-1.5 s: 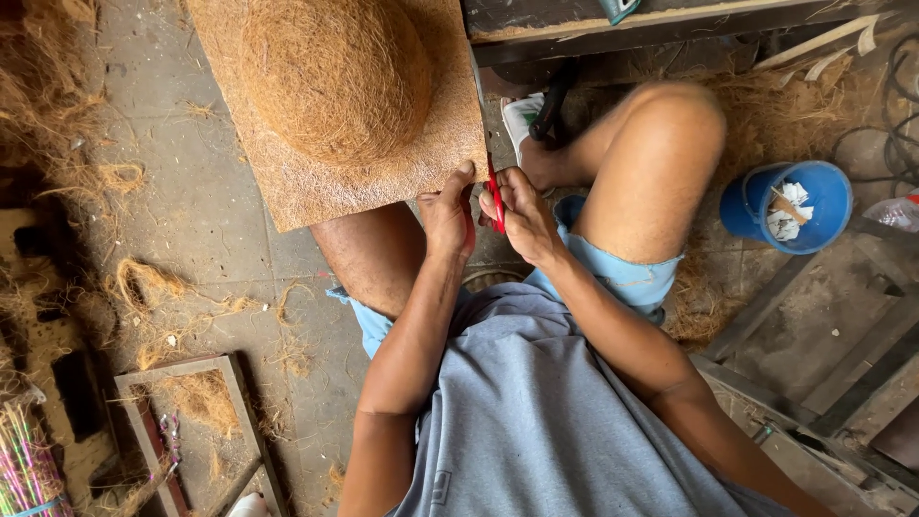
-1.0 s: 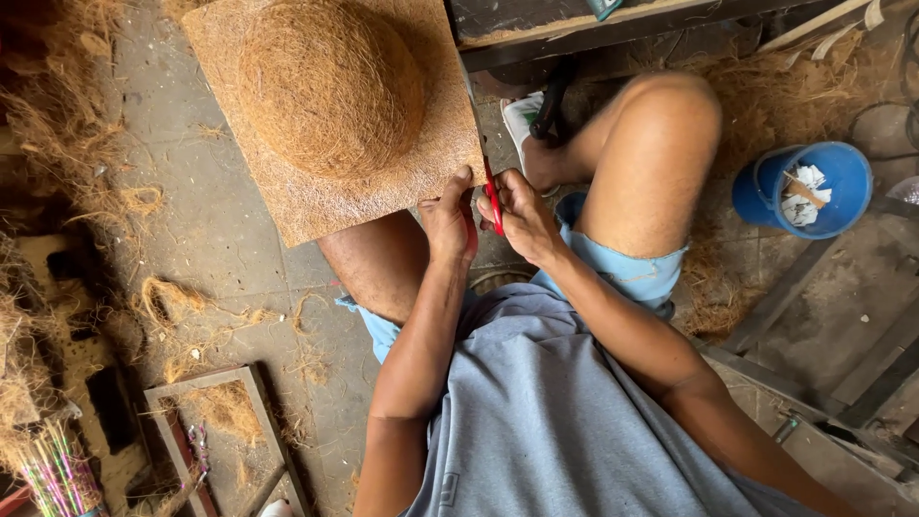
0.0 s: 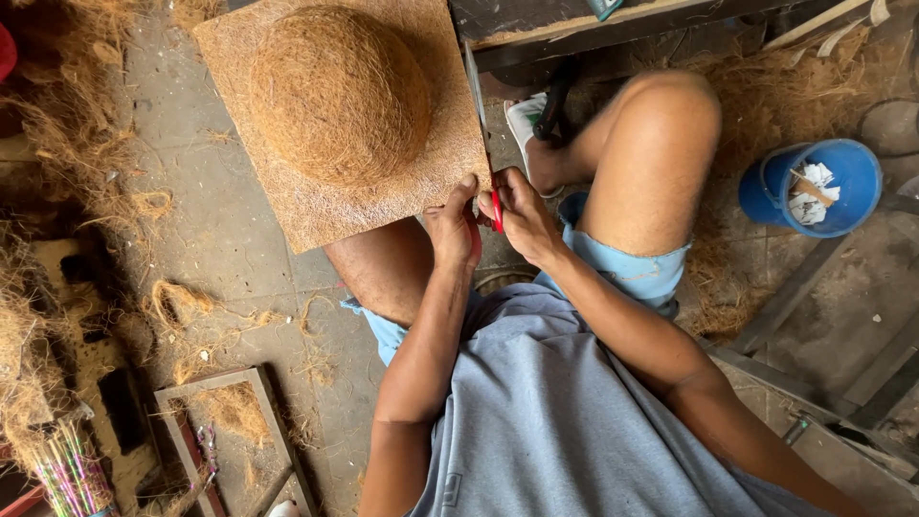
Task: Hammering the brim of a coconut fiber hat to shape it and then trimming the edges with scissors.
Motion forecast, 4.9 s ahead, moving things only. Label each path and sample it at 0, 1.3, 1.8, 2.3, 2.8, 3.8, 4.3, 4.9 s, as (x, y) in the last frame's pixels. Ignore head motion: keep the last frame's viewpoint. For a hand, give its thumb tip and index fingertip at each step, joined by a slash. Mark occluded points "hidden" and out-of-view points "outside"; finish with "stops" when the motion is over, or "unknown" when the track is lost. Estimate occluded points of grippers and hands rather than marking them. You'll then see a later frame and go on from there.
red-handled scissors: (490, 175) (488, 151) (486, 151) (490, 153) (489, 153) (488, 141) (486, 139) (487, 126)
left hand: (472, 175)/(476, 193) (458, 173)/(459, 172) (455, 179)/(457, 176) (458, 174)/(461, 176) (461, 176)/(463, 176) stops
right hand: (475, 195)/(486, 191) (492, 178)/(491, 157) (483, 187)/(482, 167) (485, 186)/(484, 167) (498, 179)/(494, 158) (487, 169)/(484, 151) (491, 177)/(488, 151) (481, 159)/(482, 135)

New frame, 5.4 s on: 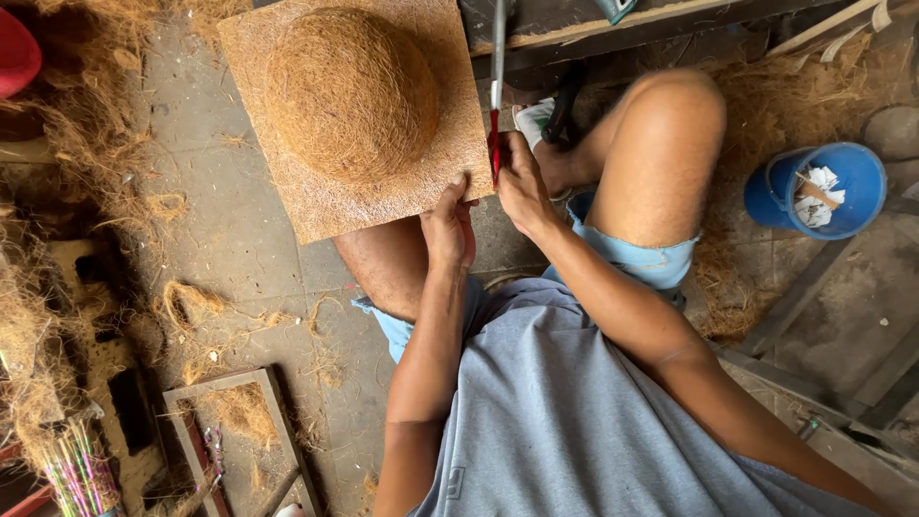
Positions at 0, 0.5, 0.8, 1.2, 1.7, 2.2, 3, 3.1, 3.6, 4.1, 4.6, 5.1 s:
coconut fiber hat with square brim: (352, 96) (352, 117) (360, 117) (359, 132) (375, 156) (371, 137) (365, 128) (366, 127) (361, 133) (354, 143) (360, 136) (366, 139)
red-handled scissors: (495, 103) (510, 117) (514, 130) (537, 110) (537, 108) (537, 125) (521, 116) (518, 116) (525, 124) (522, 121) (512, 101) (519, 107)
left hand: (462, 182)/(467, 177) (450, 201)/(387, 135) (442, 127)/(343, 23) (448, 177)/(305, 90) (455, 204)/(273, 96) (482, 187)/(320, 93) (467, 172)/(326, 92) (468, 171)/(326, 95) (467, 174)/(330, 99) (469, 178)/(335, 100) (470, 191)/(322, 115) (470, 197)/(326, 121)
right hand: (489, 156)/(485, 142) (499, 165)/(499, 158) (505, 185)/(508, 175) (534, 183)/(534, 160) (535, 182)/(529, 148) (531, 182)/(520, 154) (535, 194)/(520, 157) (531, 192)/(519, 156) (522, 191)/(516, 159) (512, 189)/(514, 164) (514, 181)/(511, 158) (517, 182)/(511, 154)

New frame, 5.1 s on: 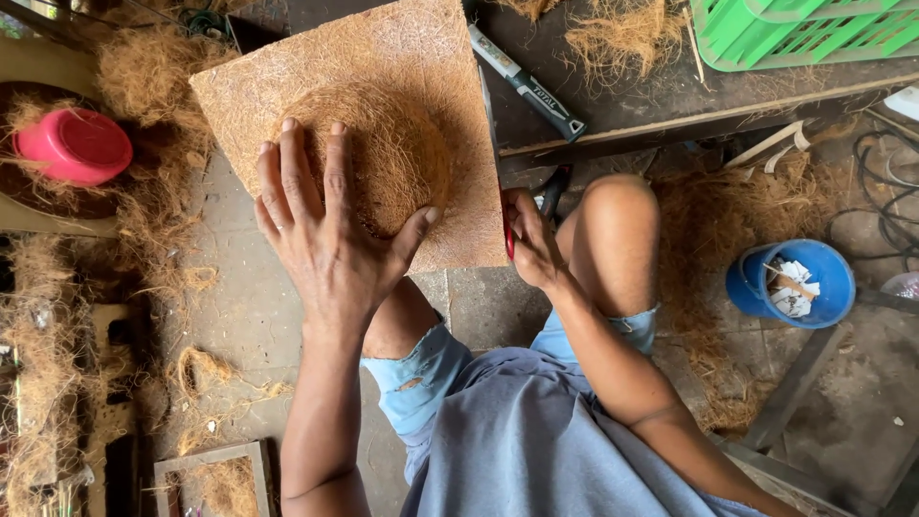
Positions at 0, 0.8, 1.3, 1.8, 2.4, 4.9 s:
coconut fiber hat with square brim: (362, 148) (366, 150) (370, 150) (374, 152) (384, 151) hidden
red-handled scissors: (498, 169) (497, 167) (498, 169) (498, 169) (506, 165) (503, 201)
left hand: (439, 205)/(335, 130) (440, 209)/(347, 134) (444, 210)/(349, 135) (446, 214)/(349, 139) (448, 216)/(356, 140) unknown
right hand: (497, 228)/(493, 206) (503, 232)/(498, 212) (505, 234)/(499, 212) (507, 224)/(500, 204) (506, 217)/(507, 213) (507, 237)/(508, 235)

